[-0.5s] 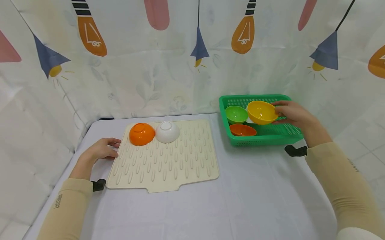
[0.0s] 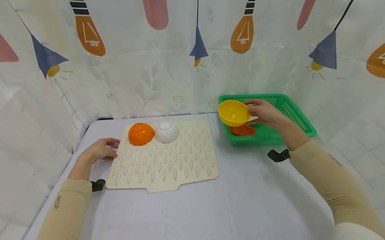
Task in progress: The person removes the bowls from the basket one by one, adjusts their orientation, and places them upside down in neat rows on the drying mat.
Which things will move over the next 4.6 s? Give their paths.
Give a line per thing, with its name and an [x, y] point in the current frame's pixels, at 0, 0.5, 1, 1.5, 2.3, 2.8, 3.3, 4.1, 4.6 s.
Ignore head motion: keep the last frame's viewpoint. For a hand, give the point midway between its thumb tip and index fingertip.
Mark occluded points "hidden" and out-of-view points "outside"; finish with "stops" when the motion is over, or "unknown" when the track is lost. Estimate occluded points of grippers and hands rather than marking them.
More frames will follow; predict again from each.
yellow bowl: [234, 113] [210, 124] [196, 137] [192, 140] [193, 139] [194, 140] [195, 140] [188, 142] [190, 145]
left hand: [109, 151] [109, 151] [109, 150] [112, 133] [172, 133] [177, 136] [175, 136] [176, 144] [178, 155]
right hand: [240, 107] [214, 119] [200, 130] [197, 133] [198, 133] [199, 134] [198, 135] [195, 133] [191, 137]

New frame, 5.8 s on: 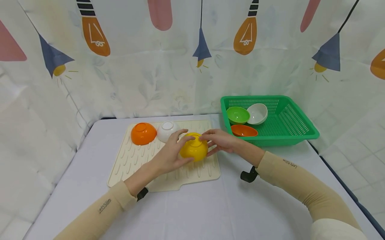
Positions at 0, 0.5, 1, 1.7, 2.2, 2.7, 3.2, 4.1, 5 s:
yellow bowl: [194, 147] [193, 146] [191, 138] [193, 131] stops
left hand: [188, 152] [187, 151] [184, 141] [188, 133] [187, 132] [186, 131] [183, 129] [147, 131] [115, 144]
right hand: [194, 139] [193, 139] [190, 137] [190, 131] [190, 131] [189, 130] [190, 129] [220, 107] [262, 97]

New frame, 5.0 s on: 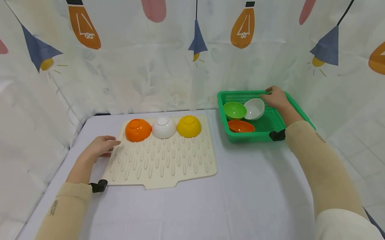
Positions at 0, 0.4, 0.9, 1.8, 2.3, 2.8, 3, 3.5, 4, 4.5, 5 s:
white bowl: [254, 109] [254, 109] [254, 109] [259, 109] [251, 99] [217, 109] [204, 118] [188, 135] [183, 141] stops
left hand: [108, 141] [106, 146] [106, 147] [106, 147] [106, 147] [106, 147] [106, 148] [107, 146] [112, 131] [155, 136] [166, 135]
right hand: [259, 92] [259, 101] [259, 105] [266, 102] [258, 94] [224, 105] [212, 114] [194, 129] [188, 135] stops

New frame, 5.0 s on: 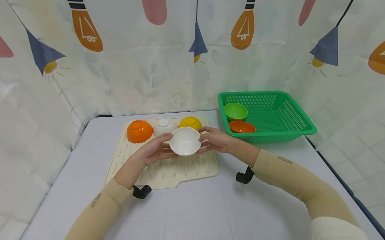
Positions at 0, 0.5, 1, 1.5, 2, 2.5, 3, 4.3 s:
white bowl: [185, 141] [182, 140] [184, 141] [187, 144] [187, 143] [184, 142] [180, 142] [142, 151]
left hand: [167, 136] [165, 138] [174, 153] [179, 154] [182, 153] [177, 151] [172, 150] [132, 157]
right hand: [191, 137] [190, 132] [188, 132] [187, 137] [188, 137] [186, 138] [178, 148] [137, 155]

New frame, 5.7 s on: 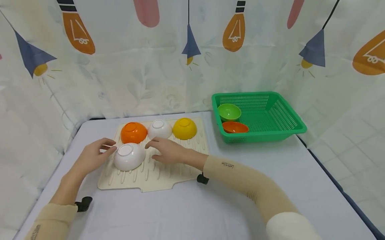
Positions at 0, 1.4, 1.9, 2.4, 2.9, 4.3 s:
orange bowl: [235, 128] [235, 128] [235, 128] [236, 127] [241, 121] [193, 133]
left hand: [107, 147] [100, 154] stops
right hand: [141, 154] [225, 108] [237, 123] [240, 123] [243, 115] [195, 126]

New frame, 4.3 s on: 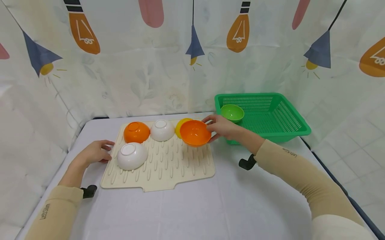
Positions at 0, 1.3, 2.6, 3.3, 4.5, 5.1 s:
orange bowl: [196, 133] [188, 137] [184, 141] [188, 145] [182, 145] [169, 149]
left hand: [103, 152] [169, 132] [173, 152] [180, 155] [172, 151] [158, 156]
right hand: [198, 127] [192, 131] [186, 131] [186, 137] [181, 145] [167, 152]

